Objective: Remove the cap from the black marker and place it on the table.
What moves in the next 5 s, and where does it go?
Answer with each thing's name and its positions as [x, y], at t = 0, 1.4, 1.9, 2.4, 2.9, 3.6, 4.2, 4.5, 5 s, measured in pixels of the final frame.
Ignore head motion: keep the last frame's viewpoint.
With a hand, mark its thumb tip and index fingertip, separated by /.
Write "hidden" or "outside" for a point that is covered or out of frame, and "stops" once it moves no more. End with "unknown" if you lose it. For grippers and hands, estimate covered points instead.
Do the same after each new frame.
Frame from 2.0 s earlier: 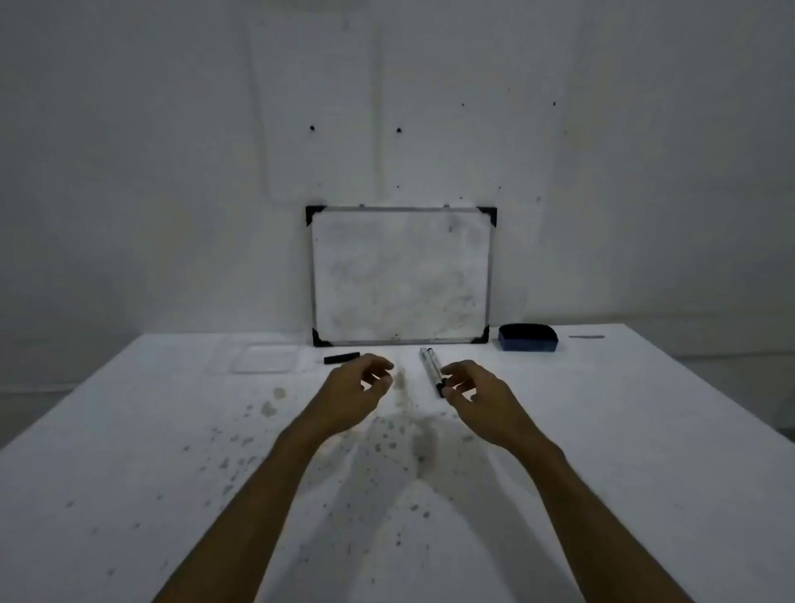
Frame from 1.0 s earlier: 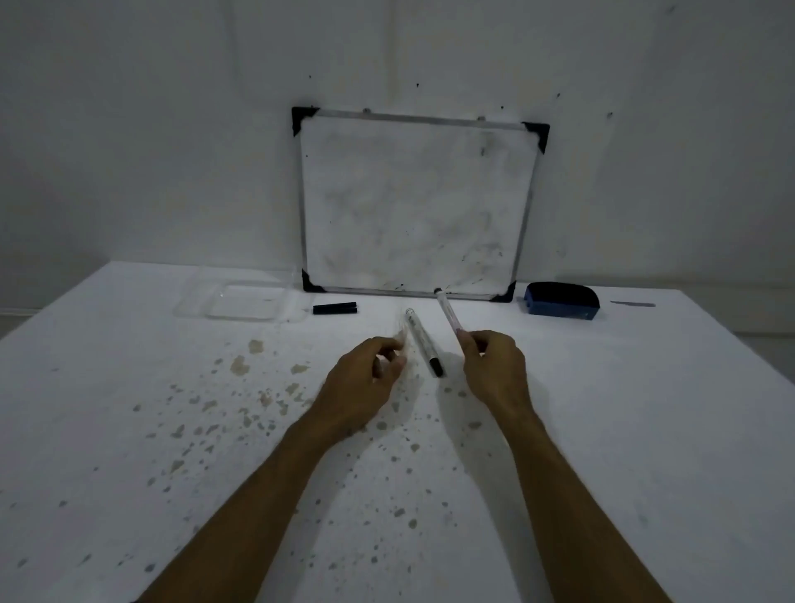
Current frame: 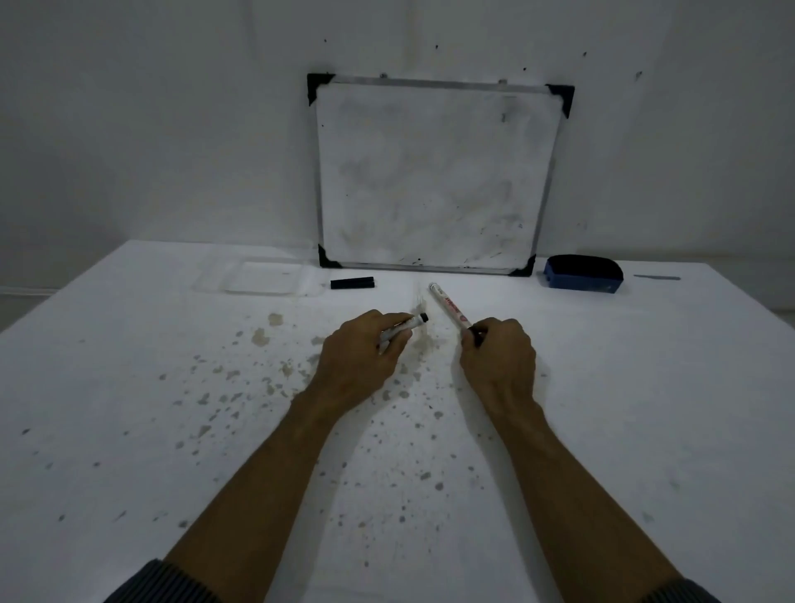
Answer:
white marker with black print: [400, 328] [400, 343] [365, 322] [380, 345] [435, 310] [422, 317] [464, 305] [456, 308] [435, 337]
white marker with red print: [455, 312] [428, 282] stops
small black end cap: [424, 317] [417, 341] [413, 330] [415, 342] stops
black ink cartridge: hidden hidden hidden hidden hidden [370, 343] [403, 326] [383, 310] [379, 309]
left hand: [407, 325]/[409, 308] [409, 334]/[415, 339] [380, 306]/[379, 308] [368, 299]/[390, 308] [397, 306]/[414, 311] [374, 316]/[420, 318] [403, 321]/[417, 324] [369, 312]/[382, 307] [364, 303]/[378, 318]
right hand: [468, 330]/[478, 332] [420, 323]/[421, 353] [417, 331]/[417, 326] [426, 316]/[424, 309] [450, 301]/[434, 305] [416, 311]/[407, 315] [466, 290]/[456, 295] [454, 303]/[466, 303] [434, 340]/[454, 341]

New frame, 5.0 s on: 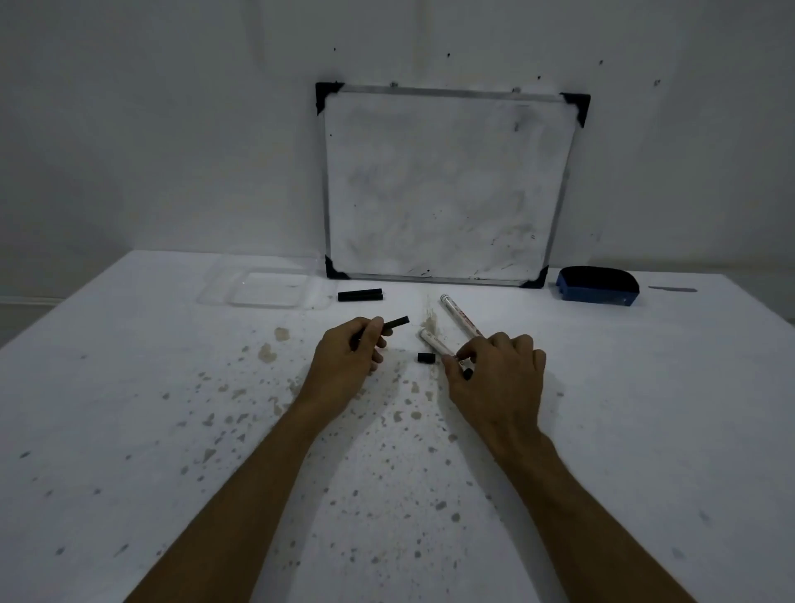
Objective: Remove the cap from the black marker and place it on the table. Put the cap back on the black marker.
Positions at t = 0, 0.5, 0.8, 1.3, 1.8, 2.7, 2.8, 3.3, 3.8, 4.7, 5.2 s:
white marker with black print: [446, 352] [458, 366] [458, 366] [458, 366] [458, 366] [439, 341] [439, 342] [441, 331] [444, 357] [440, 357] [466, 347]
black ink cartridge: [389, 324] [326, 307] [256, 274] [277, 281] stops
black ink cartridge: [360, 298] [360, 298] [360, 298] [360, 298] [360, 298] [377, 298] [381, 296] [368, 320] [382, 326] [402, 337] hidden
left hand: [374, 318]/[388, 334] [320, 311]/[324, 303] [248, 280]/[250, 274] [273, 280]/[276, 277] [331, 297]/[335, 289] [375, 297]/[374, 295] [381, 295]/[379, 294] [364, 303]/[375, 296] [355, 318]/[359, 313] [390, 333]/[392, 328] [432, 363]/[429, 350]
right hand: [446, 357]/[466, 358] [364, 370]/[369, 339] [311, 343]/[330, 315] [311, 340]/[329, 313] [371, 319]/[362, 309] [441, 341]/[442, 330] [440, 338]/[442, 329] [453, 326]/[449, 309] [433, 354]/[432, 340] [428, 357]/[431, 345] [457, 343]/[463, 331]

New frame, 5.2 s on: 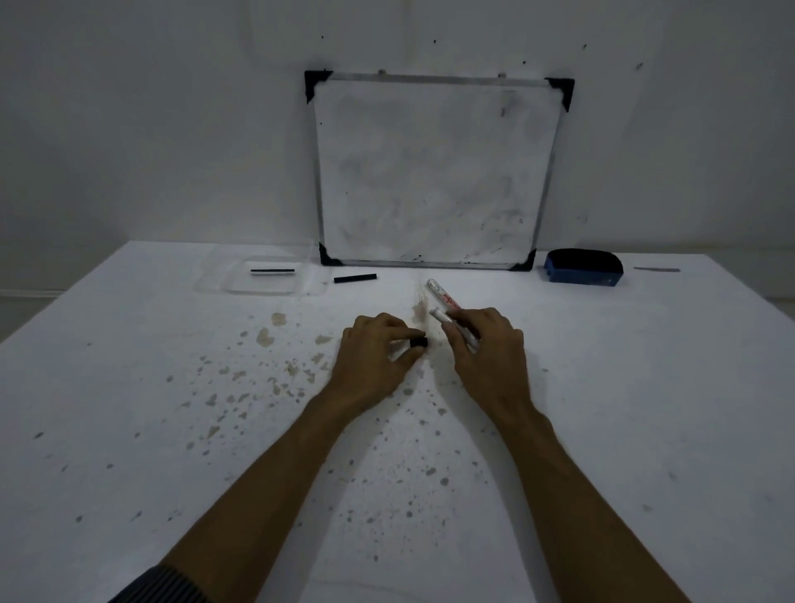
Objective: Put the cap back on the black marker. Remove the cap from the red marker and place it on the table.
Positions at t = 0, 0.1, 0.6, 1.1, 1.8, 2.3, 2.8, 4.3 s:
white marker with black print: [456, 328] [454, 328] [424, 331] [430, 337] [435, 335] [495, 295] [492, 286] [496, 297]
white marker with red print: [443, 297] [443, 297] [443, 297] [443, 297] [443, 297] [443, 297] [443, 297] [415, 323]
small black end cap: [419, 342] [415, 342] [391, 311] [400, 314] [409, 309] [483, 275] [483, 271] [479, 270]
small white end cap: [431, 283] [431, 283] [431, 283] [431, 283] [431, 283] [431, 283] [431, 283] [425, 322]
left hand: [423, 343]/[421, 331] [419, 342]/[420, 337] [378, 310]/[381, 301] [393, 318]/[396, 306] [405, 318]/[405, 304] [423, 341]/[410, 318] [420, 340]/[410, 319] [417, 332]/[418, 318]
right hand: [446, 324]/[452, 313] [442, 325]/[447, 313] [421, 330]/[423, 317] [419, 330]/[423, 318] [424, 330]/[429, 315] [498, 300]/[507, 300] [491, 287]/[502, 298] [426, 302]/[427, 335]

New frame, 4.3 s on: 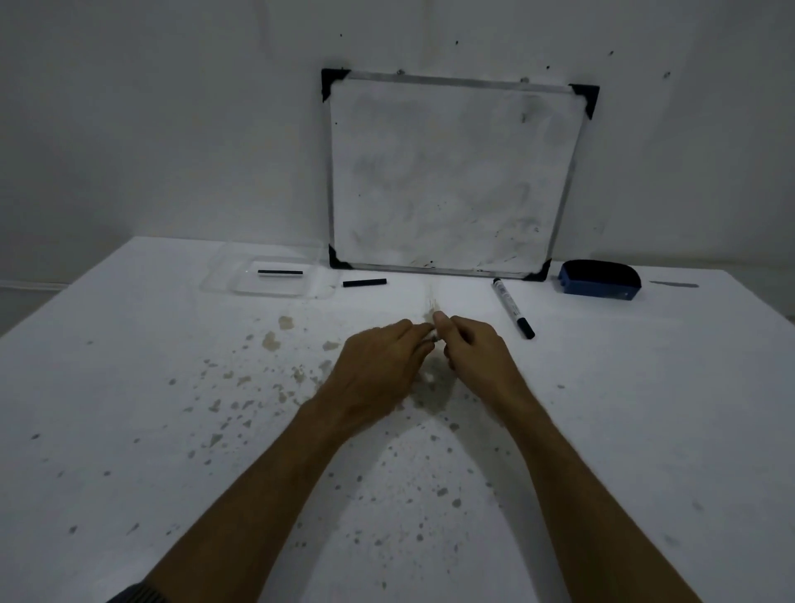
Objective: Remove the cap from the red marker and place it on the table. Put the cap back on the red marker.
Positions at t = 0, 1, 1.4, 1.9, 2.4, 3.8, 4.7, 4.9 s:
white marker with red print: [429, 333] [399, 348] [424, 309] [425, 322] [448, 311] [452, 344] stops
small white end cap: [437, 332] [430, 342] stops
dark grey ink cartridge: hidden hidden hidden [383, 360] [391, 342] [281, 291] stops
left hand: [430, 343]/[431, 328] [382, 304]/[398, 313] [388, 307]/[412, 316] [382, 327]/[398, 326] [404, 325]/[413, 334] [281, 291]/[281, 284] [308, 256]/[313, 250] [349, 285]/[355, 276]
right hand: [440, 312]/[439, 346] [425, 346]/[432, 320] [437, 310]/[429, 301] [435, 309]/[428, 312] [453, 299]/[443, 315] [321, 354]/[340, 317] [337, 324]/[332, 321] [375, 323]/[370, 313]

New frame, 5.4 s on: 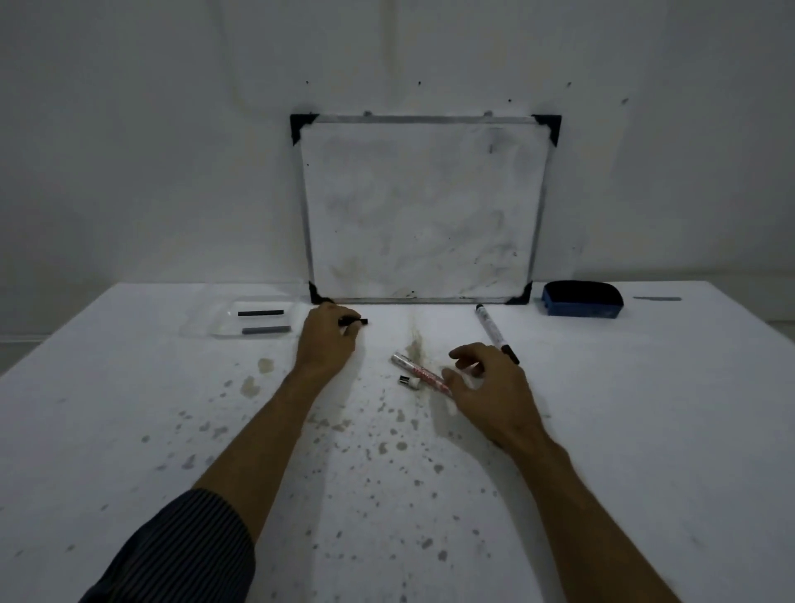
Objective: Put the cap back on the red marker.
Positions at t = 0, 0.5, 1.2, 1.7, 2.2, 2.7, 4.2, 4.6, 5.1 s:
white marker with red print: [424, 374] [434, 379] [421, 368] [417, 368] [359, 385] [357, 396] [394, 387] [385, 391] [409, 355]
small white end cap: [410, 382] [410, 382] [410, 382] [410, 382] [403, 381] [420, 357] [419, 359] [411, 346] [398, 315]
black ink cartridge: [353, 321] [376, 352] [364, 343] [371, 346] hidden hidden hidden hidden hidden
left hand: [356, 322]/[357, 318] [362, 332]/[376, 332] [340, 333]/[350, 337] [360, 342]/[371, 345] [352, 339]/[364, 319] [383, 349]/[391, 334] [403, 371]/[413, 358] [400, 354]/[412, 348] [385, 348]/[398, 342]
right hand: [443, 371]/[452, 355] [447, 376]/[447, 370] [436, 364]/[437, 356] [432, 364]/[432, 356] [407, 370]/[397, 369] [429, 361]/[423, 350] [428, 363]/[420, 349] [421, 355]/[420, 327] [414, 378]/[420, 368]

